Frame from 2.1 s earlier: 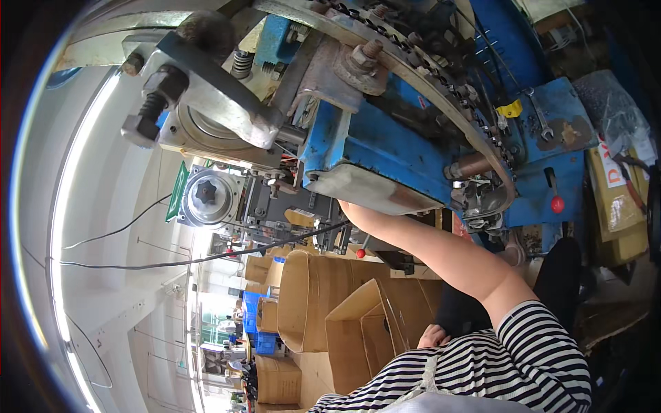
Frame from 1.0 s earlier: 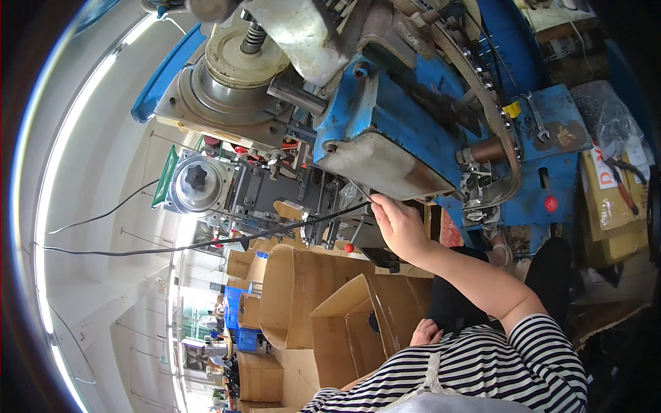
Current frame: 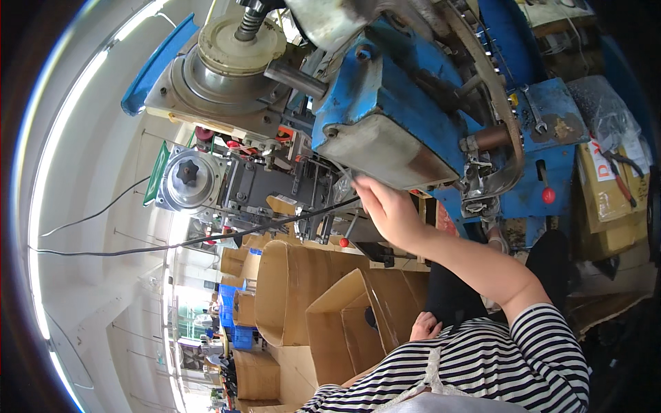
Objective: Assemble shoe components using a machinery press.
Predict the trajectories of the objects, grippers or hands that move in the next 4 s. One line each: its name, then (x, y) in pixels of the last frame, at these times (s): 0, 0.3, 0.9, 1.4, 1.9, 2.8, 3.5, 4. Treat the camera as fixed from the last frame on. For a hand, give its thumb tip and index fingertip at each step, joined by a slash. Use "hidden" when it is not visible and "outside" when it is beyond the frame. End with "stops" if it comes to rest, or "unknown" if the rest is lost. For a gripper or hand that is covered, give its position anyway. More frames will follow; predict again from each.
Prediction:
thin metal pick tool: (345, 172) (368, 269) (636, 184) (619, 186) (599, 187) (590, 200) (592, 201) (574, 200)
left hand: (441, 323)/(435, 325) (444, 321)/(437, 323) (411, 281)/(402, 273) (270, 81)/(203, 61) (256, 77)/(206, 51) (262, 76)/(200, 54) (421, 295)/(432, 281) (445, 326)/(453, 307)
right hand: (360, 192)/(359, 189) (414, 276)/(410, 266) (621, 226)/(619, 209) (612, 228)/(611, 214) (599, 215)/(599, 203) (601, 232)/(603, 224) (601, 229)/(603, 221) (590, 230)/(592, 223)

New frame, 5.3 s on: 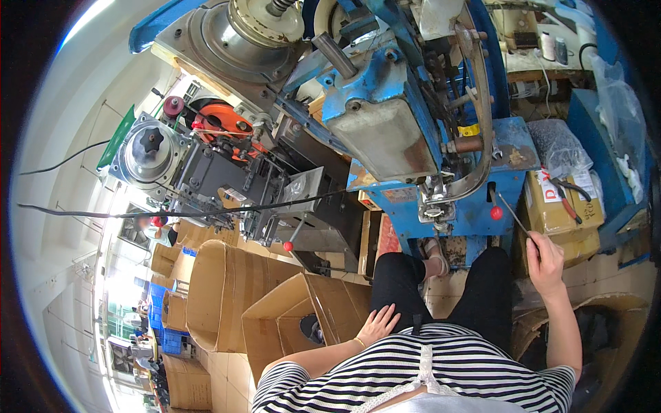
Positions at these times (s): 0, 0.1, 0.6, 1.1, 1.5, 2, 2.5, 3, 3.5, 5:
thin metal pick tool: (514, 216) (512, 215) (513, 215) (557, 181) (514, 137) (511, 133) (512, 129) (514, 140) stops
right hand: (531, 240)/(533, 234) (530, 240)/(532, 234) (533, 241)/(536, 233) (574, 173)/(575, 169) (521, 150)/(522, 144) (522, 148)/(522, 143) (514, 145)/(516, 141) (500, 158)/(493, 144) (498, 167)/(493, 155) (518, 369)/(530, 364)

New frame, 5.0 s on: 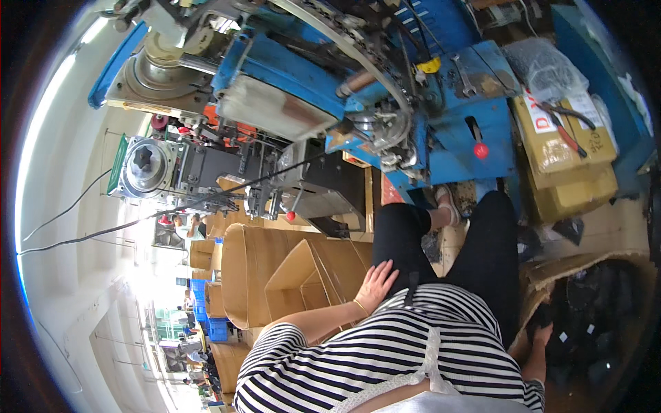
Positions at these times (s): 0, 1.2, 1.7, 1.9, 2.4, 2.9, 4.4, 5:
black boot upper: (540, 315) (540, 315) (540, 315) (541, 313) (535, 310) (569, 287) (446, 257) (454, 246)
left hand: (387, 286)/(396, 269) (381, 290)/(392, 274) (377, 280)/(390, 268) (375, 276)/(388, 265) (382, 297)/(392, 279) (391, 280)/(404, 260) (383, 265)/(391, 262) (401, 259)/(404, 249)
right hand: (539, 325)/(553, 320) (514, 322)/(516, 324) (511, 330)/(515, 328) (535, 319)/(549, 313) (540, 317)/(545, 321) (568, 314)/(576, 314) (423, 216)/(419, 221) (448, 248)/(450, 242)

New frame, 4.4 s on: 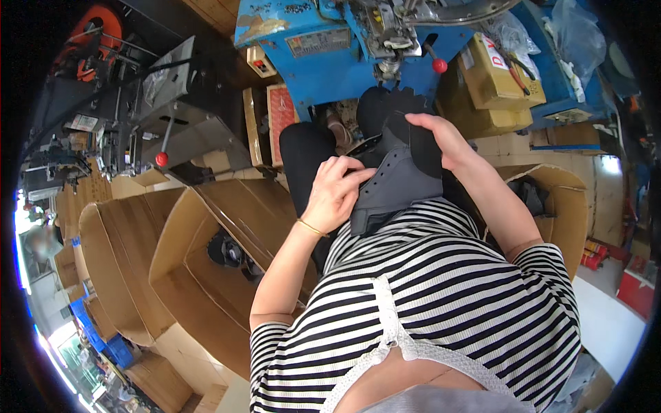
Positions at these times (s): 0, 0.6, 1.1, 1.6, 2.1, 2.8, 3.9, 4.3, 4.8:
black boot upper: (398, 170) (397, 160) (403, 137) (408, 124) (393, 94) (393, 94) (382, 89) (377, 88) (375, 91)
left hand: (352, 185)/(366, 178) (385, 171)/(383, 159) (374, 120)/(379, 110) (386, 89)/(382, 86) (376, 36)/(371, 35) (376, 36)/(370, 38) (380, 34)/(371, 40) (380, 36)/(367, 41) (380, 46)/(370, 47)
right hand: (410, 117)/(398, 124) (432, 153)/(421, 150) (458, 123)/(447, 119) (468, 109)/(456, 105) (463, 73)/(448, 69) (462, 67)/(443, 63) (443, 50)/(434, 52) (443, 52)/(431, 54) (442, 64)/(433, 64)

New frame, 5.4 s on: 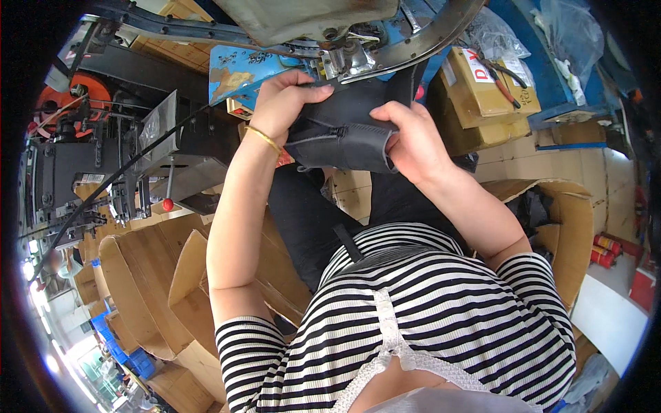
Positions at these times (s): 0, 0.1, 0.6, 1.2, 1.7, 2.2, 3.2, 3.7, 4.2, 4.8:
black boot upper: (346, 124) (348, 124) (347, 124) (338, 124) (333, 126) (332, 128) (337, 141) (309, 180) (306, 242) (303, 239)
left hand: (330, 88)/(324, 87) (334, 85)/(327, 86) (333, 89)/(327, 91) (328, 86)/(322, 88) (330, 85)/(327, 88) (327, 93)/(327, 96) (323, 107)/(316, 107) (278, 206)/(283, 203) (280, 227)/(283, 222) (280, 223)/(285, 222)
right hand: (375, 108)/(370, 103) (379, 107)/(374, 103) (379, 109)/(372, 106) (351, 116)/(345, 103) (355, 112)/(350, 103) (343, 130)/(333, 118) (338, 160)/(331, 145) (328, 236)/(316, 221) (302, 227)/(294, 223) (302, 201)/(295, 201)

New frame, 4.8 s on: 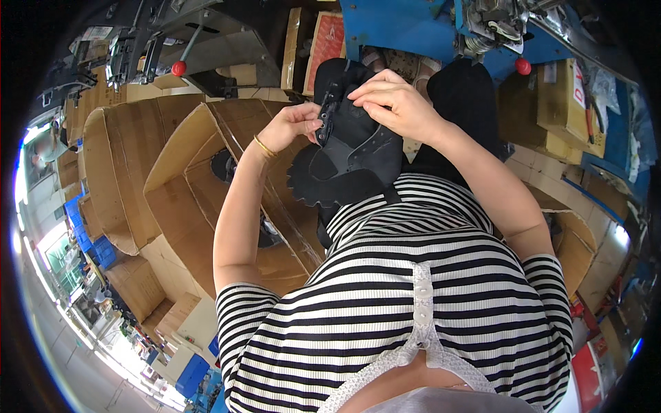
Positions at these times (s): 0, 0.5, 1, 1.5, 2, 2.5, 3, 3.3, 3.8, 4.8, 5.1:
black boot upper: (346, 150) (349, 141) (375, 123) (427, 145) (429, 141) (429, 137) (441, 150) (457, 164) (431, 123) (436, 158) (435, 147)
red and black pliers: (609, 119) (609, 119) (609, 119) (588, 102) (543, 158) (460, 166) (474, 182) (492, 200) (510, 167) (499, 126) (472, 173)
left hand: (322, 121)/(328, 122) (324, 105)/(337, 96) (342, 115)/(338, 109) (399, 162)/(402, 149) (406, 160)/(405, 150) (411, 158)/(409, 149) (415, 180)/(417, 172) (428, 207)/(433, 196) (401, 187)/(405, 188) (400, 160)/(396, 154) (410, 168)/(409, 156)
right hand: (369, 105)/(358, 102) (369, 95)/(360, 92) (572, 94)/(580, 87) (587, 116)/(595, 103) (535, 175)/(534, 148) (465, 179)/(471, 157) (485, 190)/(482, 174) (518, 210)/(495, 194) (505, 193)/(502, 165) (499, 159)/(500, 131) (477, 187)/(486, 166)

